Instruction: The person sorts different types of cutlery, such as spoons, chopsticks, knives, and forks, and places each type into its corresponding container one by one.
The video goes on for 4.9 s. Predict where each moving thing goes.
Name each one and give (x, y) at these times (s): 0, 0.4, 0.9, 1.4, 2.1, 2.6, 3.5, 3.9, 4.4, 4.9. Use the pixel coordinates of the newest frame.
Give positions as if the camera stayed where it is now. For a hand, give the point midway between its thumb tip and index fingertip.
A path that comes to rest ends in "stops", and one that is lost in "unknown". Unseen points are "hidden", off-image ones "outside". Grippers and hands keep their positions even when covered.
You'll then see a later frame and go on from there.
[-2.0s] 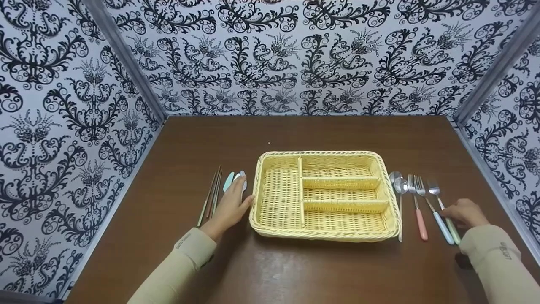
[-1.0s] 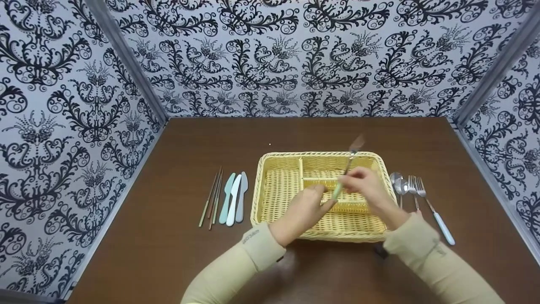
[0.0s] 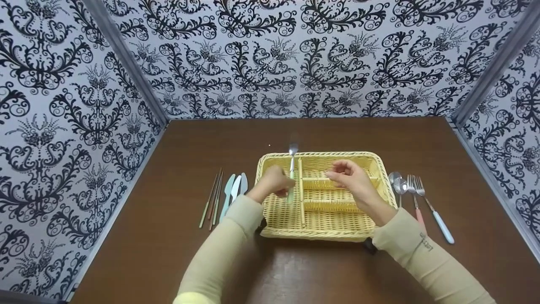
green-handled fork: (292, 173) (286, 189) (289, 193) stops
blue-handled fork: (433, 209) (433, 209) (433, 209) (433, 209) (432, 209) (436, 207) (335, 185) (323, 186) (321, 184) (308, 169)
left hand: (292, 189) (286, 205) (290, 211) (290, 207) (271, 180) (265, 183) (332, 206) (326, 210) (326, 207) (312, 187)
right hand: (330, 173) (332, 172) (338, 171) (345, 168) (438, 216) (439, 214) (335, 189) (323, 192) (323, 190) (334, 186)

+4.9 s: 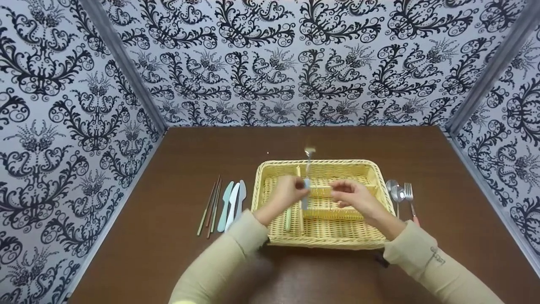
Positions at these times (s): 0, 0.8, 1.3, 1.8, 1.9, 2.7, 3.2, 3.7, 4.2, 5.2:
blue-handled fork: (307, 176) (284, 202) stops
pink-handled fork: (413, 214) (413, 214) (413, 214) (413, 214) (413, 214) (416, 213) (416, 213) (419, 217) (421, 184) (338, 194)
left hand: (311, 194) (285, 210) unknown
right hand: (333, 193) (361, 192) (368, 192) (389, 193) (398, 195) (422, 227) (422, 228) (424, 232) (417, 199) (335, 203)

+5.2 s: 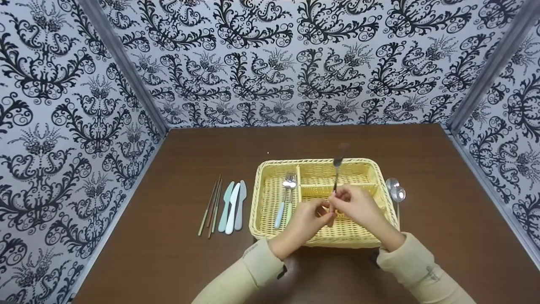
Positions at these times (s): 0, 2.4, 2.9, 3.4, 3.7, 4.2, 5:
pink-handled fork: (334, 193) hidden (270, 202) stops
right hand: (334, 202) (356, 201) (394, 198) (406, 220) stops

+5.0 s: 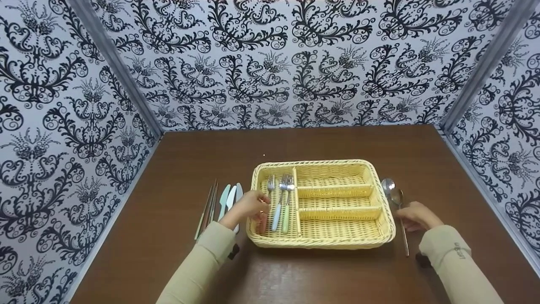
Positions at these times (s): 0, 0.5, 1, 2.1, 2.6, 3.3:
metal spoon: (402, 220) (402, 220) (401, 186) (328, 199) (327, 193) (346, 221)
left hand: (271, 210) (271, 212) (282, 210) (331, 212) (329, 206) (336, 218)
right hand: (402, 220) (401, 220) (396, 185) (332, 197) (341, 189) (387, 175)

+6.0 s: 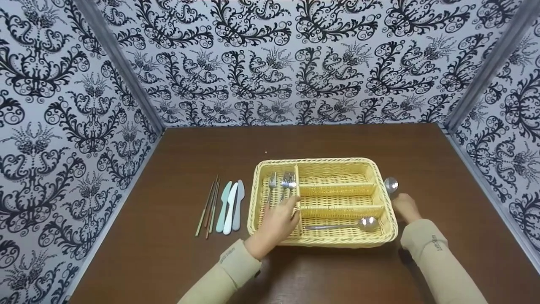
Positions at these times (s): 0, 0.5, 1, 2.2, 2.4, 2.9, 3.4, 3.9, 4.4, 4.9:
metal spoon: hidden (393, 205) (403, 210) (351, 188) (350, 187) (341, 184) (345, 220) (345, 227) (345, 228) (345, 234)
left hand: (301, 207) (305, 209) (305, 209) (344, 204) (342, 204) (333, 197) (331, 224) (333, 236) stops

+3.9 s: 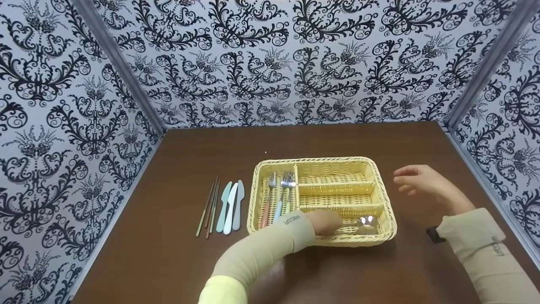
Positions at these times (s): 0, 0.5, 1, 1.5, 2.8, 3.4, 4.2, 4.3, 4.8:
pair of metal chopsticks: (206, 209) (206, 209) (206, 209) (206, 209) (206, 210) (207, 210) (231, 185) (245, 184) (314, 204)
right hand: (396, 180) (397, 180) (398, 182) (402, 183) (405, 190) (407, 190) (393, 186) (381, 187) (329, 200)

